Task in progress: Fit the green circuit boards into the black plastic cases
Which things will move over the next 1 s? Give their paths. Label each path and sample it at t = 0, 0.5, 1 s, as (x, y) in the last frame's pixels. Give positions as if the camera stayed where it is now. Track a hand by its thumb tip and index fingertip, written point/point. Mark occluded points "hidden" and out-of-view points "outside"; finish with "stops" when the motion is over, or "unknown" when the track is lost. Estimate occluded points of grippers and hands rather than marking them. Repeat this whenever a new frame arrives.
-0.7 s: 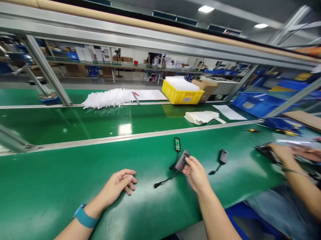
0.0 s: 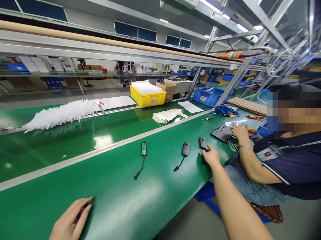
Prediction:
right hand: (200, 150)/(205, 146) (198, 152)/(202, 150) (191, 156)/(189, 150)

